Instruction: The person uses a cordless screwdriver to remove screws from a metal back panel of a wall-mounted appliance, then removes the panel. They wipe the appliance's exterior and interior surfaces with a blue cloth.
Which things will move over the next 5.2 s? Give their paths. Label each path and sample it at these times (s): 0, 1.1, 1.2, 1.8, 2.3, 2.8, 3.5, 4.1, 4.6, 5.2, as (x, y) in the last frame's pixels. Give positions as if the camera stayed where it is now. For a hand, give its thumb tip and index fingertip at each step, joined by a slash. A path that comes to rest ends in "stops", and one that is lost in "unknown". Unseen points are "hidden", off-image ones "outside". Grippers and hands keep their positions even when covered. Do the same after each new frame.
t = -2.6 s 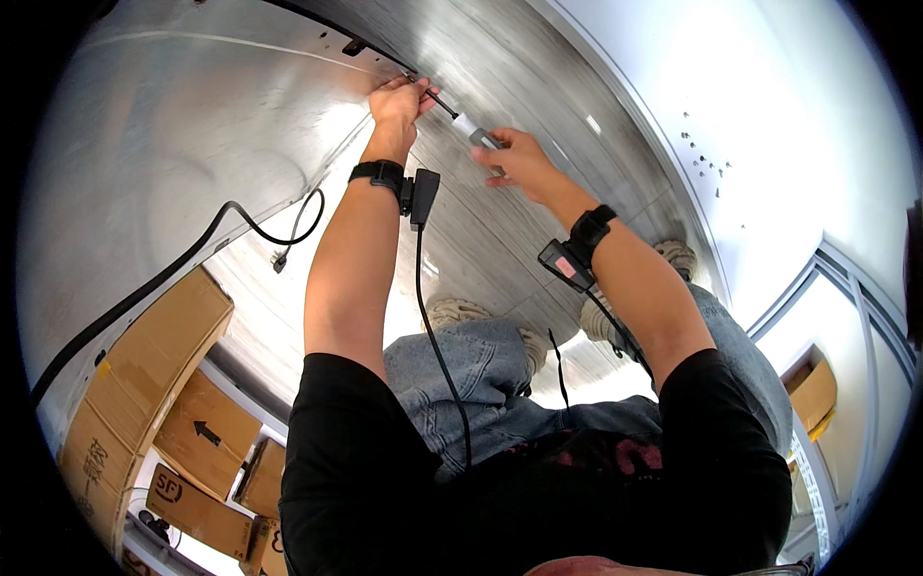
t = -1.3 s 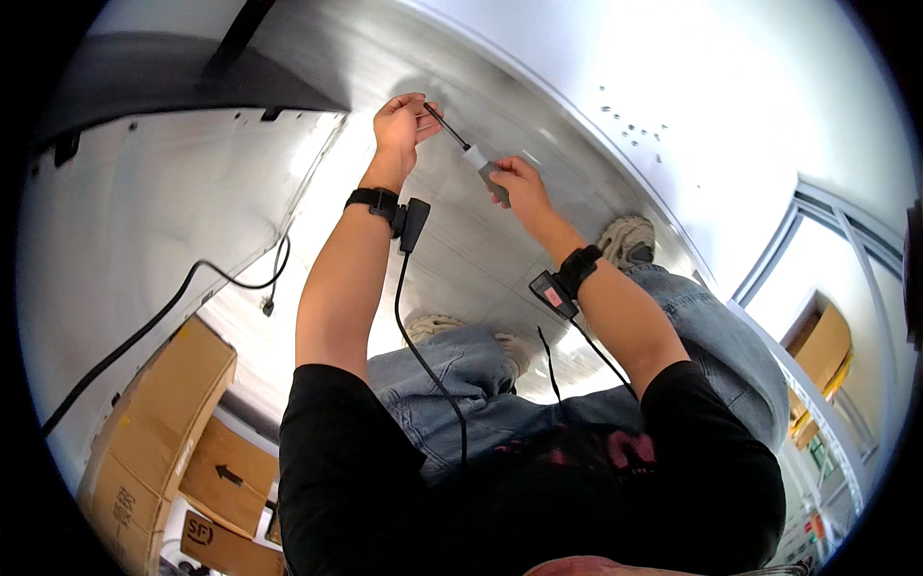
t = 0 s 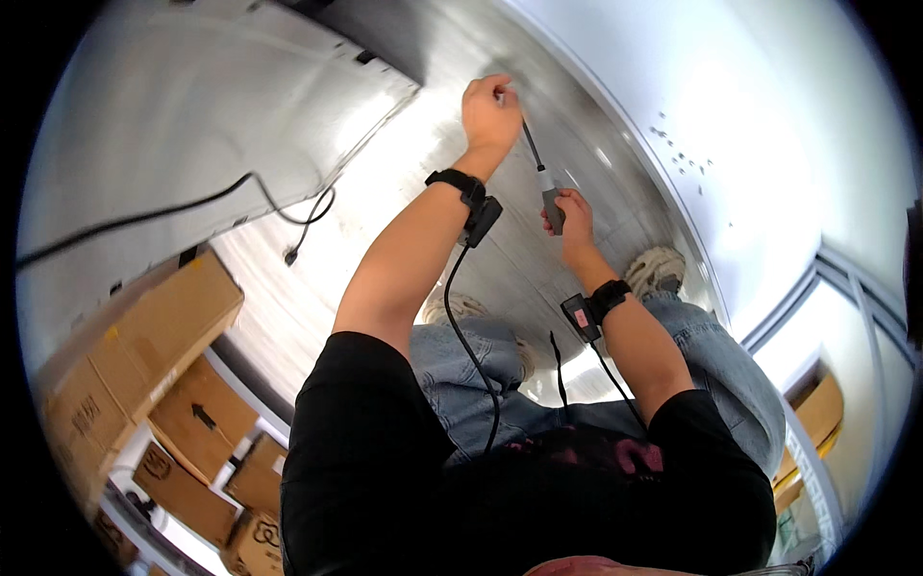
grey and white screwdriver: (548, 187) (357, 260) (356, 254) (346, 247) (339, 249) (338, 249) (336, 252) (323, 263) (327, 260) (330, 256)
left hand: (511, 89)/(505, 79) (308, 217)/(312, 213) (306, 209)/(310, 203) (301, 202)/(303, 193) (296, 203)/(299, 197) (295, 204)/(297, 200) (304, 200)/(301, 199) stops
right hand: (559, 198)/(552, 194) (371, 263)/(370, 269) (369, 261)/(370, 263) (362, 254)/(361, 260) (357, 254)/(354, 264) (358, 253)/(345, 268) (343, 278)/(352, 259) (330, 292)/(333, 278) (335, 289)/(334, 274) (341, 289)/(339, 266)

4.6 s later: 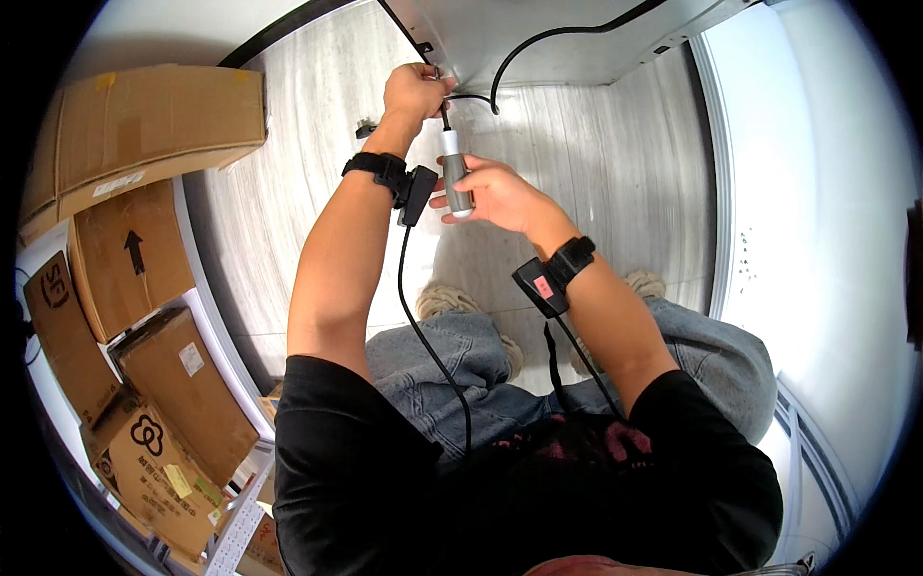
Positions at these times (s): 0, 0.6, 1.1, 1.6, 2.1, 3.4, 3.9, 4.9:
grey and white screwdriver: (451, 150) (452, 148) (452, 148) (456, 150) (458, 149) (455, 152) (463, 158) (619, 222)
left hand: (451, 83)/(440, 78) (452, 79)/(441, 75) (454, 78)/(442, 75) (454, 79)/(445, 77) (451, 78)/(447, 78) (451, 78)/(448, 77) (439, 74)/(448, 80) (655, 139)/(651, 139)
right hand: (448, 184)/(439, 168) (447, 188)/(446, 165) (443, 194)/(451, 162) (447, 191)/(451, 171) (447, 191)/(450, 175) (454, 195)/(455, 168) (463, 200)/(469, 172) (624, 237)/(622, 226)

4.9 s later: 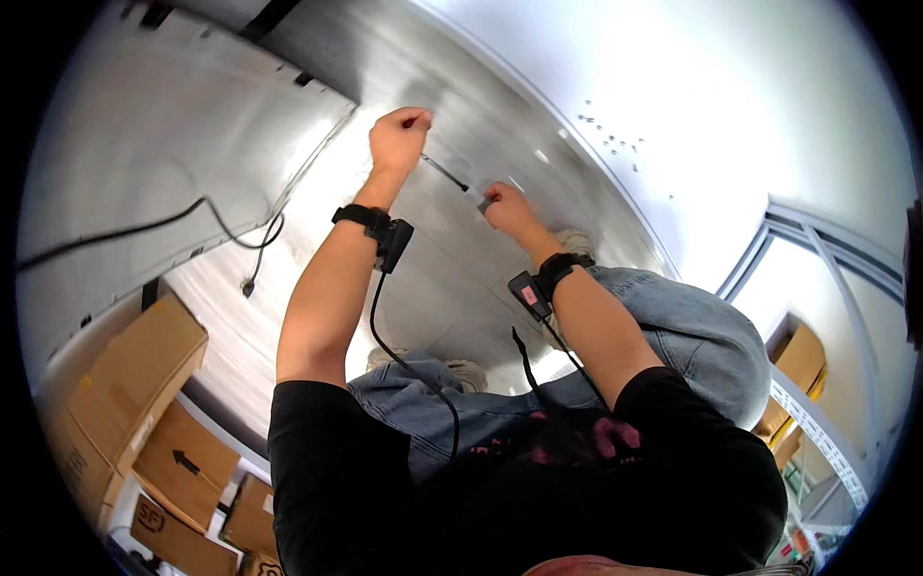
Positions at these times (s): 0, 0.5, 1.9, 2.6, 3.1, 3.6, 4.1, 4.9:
grey and white screwdriver: (477, 199) hidden (338, 247) (320, 249) (316, 251) stops
left hand: (427, 115)/(428, 117) (570, 107)/(570, 103) (292, 222)/(296, 217) (281, 214)/(283, 209) (281, 213)/(281, 210) (291, 215)/(285, 211) stops
right hand: (490, 209)/(485, 199) (515, 206)/(514, 208) (358, 261)/(353, 250) (331, 266)/(330, 253) (328, 263)/(325, 260) (330, 281)/(330, 259) (326, 284)/(330, 268) (323, 281)/(328, 270)

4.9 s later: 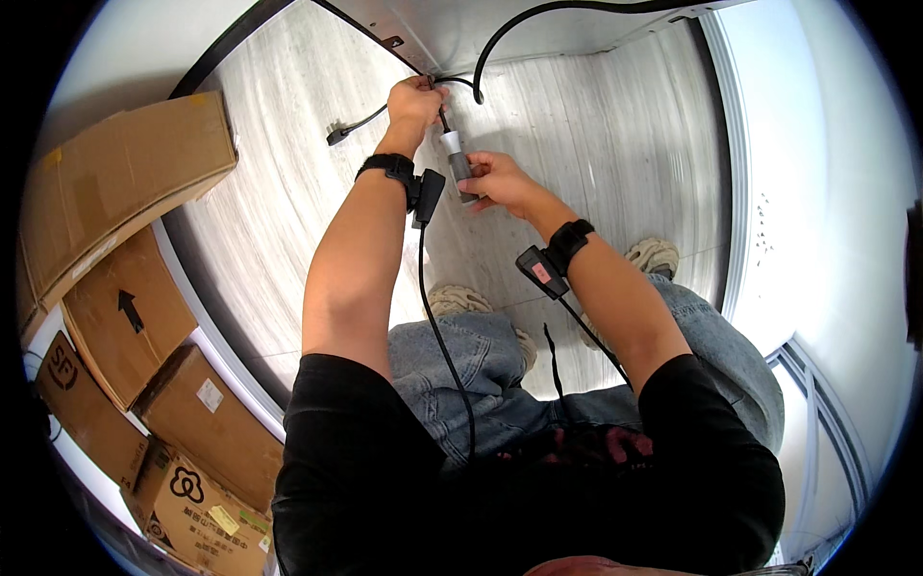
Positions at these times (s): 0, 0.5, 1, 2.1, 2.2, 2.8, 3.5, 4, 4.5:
grey and white screwdriver: (454, 150) (459, 147) (459, 150) (463, 147) (463, 147) (462, 146) (460, 149) (474, 162) (608, 162)
left hand: (446, 91)/(430, 84) (446, 90)/(434, 84) (443, 89)/(434, 84) (441, 88)/(435, 89) (442, 88)/(437, 89) (442, 88)/(438, 85) (435, 74)/(438, 80) (441, 88)/(450, 92) (530, 114)/(528, 117)
right hand: (455, 183)/(458, 173) (457, 186)/(466, 166) (458, 184)/(461, 172) (466, 175)/(468, 166) (467, 173)/(471, 164) (465, 173)/(465, 164) (457, 186)/(470, 159) (465, 193)/(475, 181) (626, 188)/(623, 177)

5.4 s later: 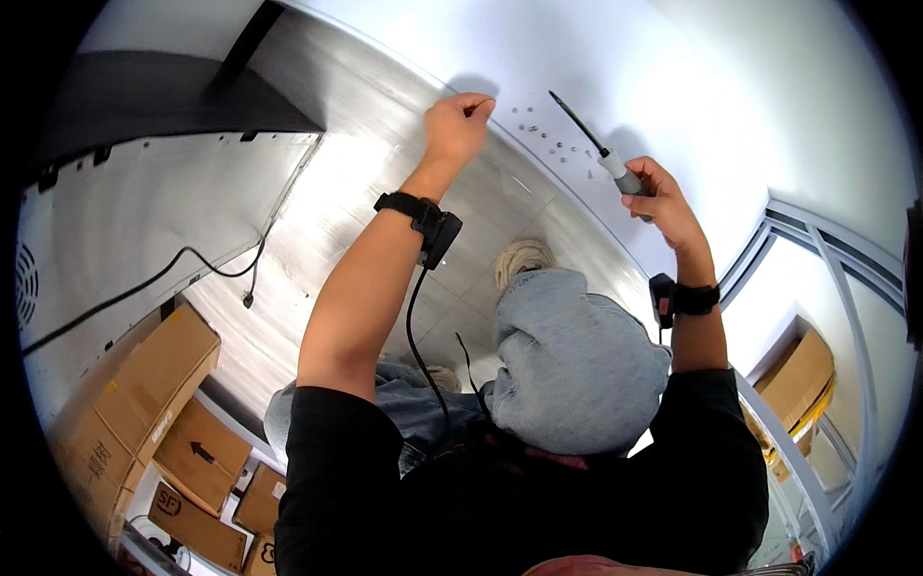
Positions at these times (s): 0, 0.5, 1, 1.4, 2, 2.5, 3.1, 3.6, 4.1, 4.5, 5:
grey and white screwdriver: (614, 166) (612, 144) (353, 171) (339, 209) (364, 219) (361, 200) (361, 199) (361, 200) (360, 203) (355, 201) (352, 199)
left hand: (488, 106)/(490, 106) (501, 114)/(498, 100) (318, 187)/(328, 167) (300, 203)/(311, 191) (327, 182)/(329, 178) (326, 166)/(324, 164) stops
right hand: (625, 199)/(622, 175) (623, 177)/(622, 156) (381, 176)/(376, 162) (348, 222)/(356, 212) (372, 234)/(379, 236) (372, 213)/(380, 213) (374, 211)/(375, 215) (376, 211)/(374, 218) (366, 221)/(377, 215) (355, 223)/(366, 212) (353, 225)/(362, 213)

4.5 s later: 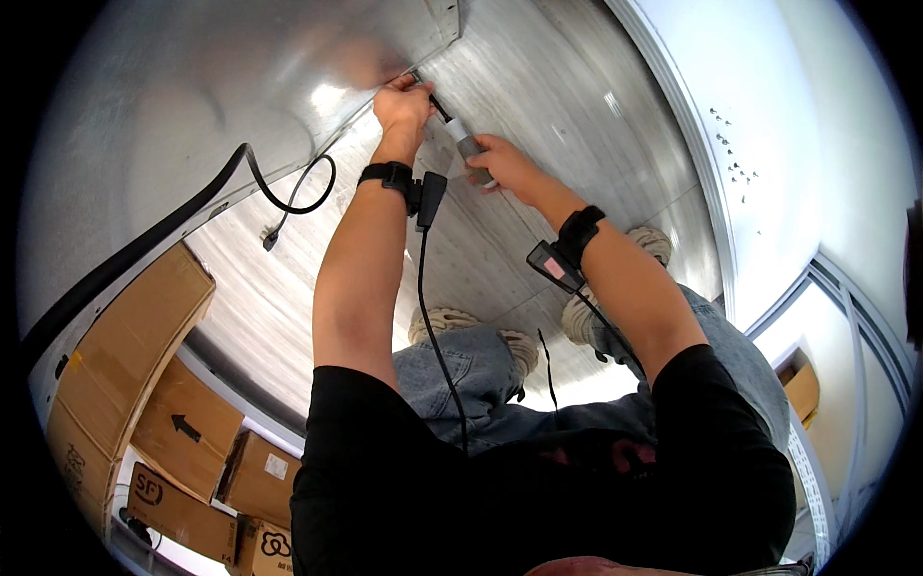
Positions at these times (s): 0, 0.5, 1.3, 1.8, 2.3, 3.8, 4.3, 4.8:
grey and white screwdriver: (460, 135) (461, 133) (460, 136) (460, 136) (464, 135) (463, 136) (468, 133) (486, 145)
left hand: (429, 83)/(419, 81) (432, 79)/(422, 80) (431, 83)/(421, 83) (437, 84)/(417, 83) (435, 83)/(420, 82) (434, 79)/(422, 79) (433, 77)/(423, 79) (435, 77)/(439, 78)
right hand: (460, 164)/(465, 152) (462, 166)/(464, 153) (462, 171)/(469, 149) (461, 169)/(465, 157) (467, 172)/(479, 151) (470, 154)/(473, 142) (465, 159)/(471, 146) (485, 174)/(493, 154)

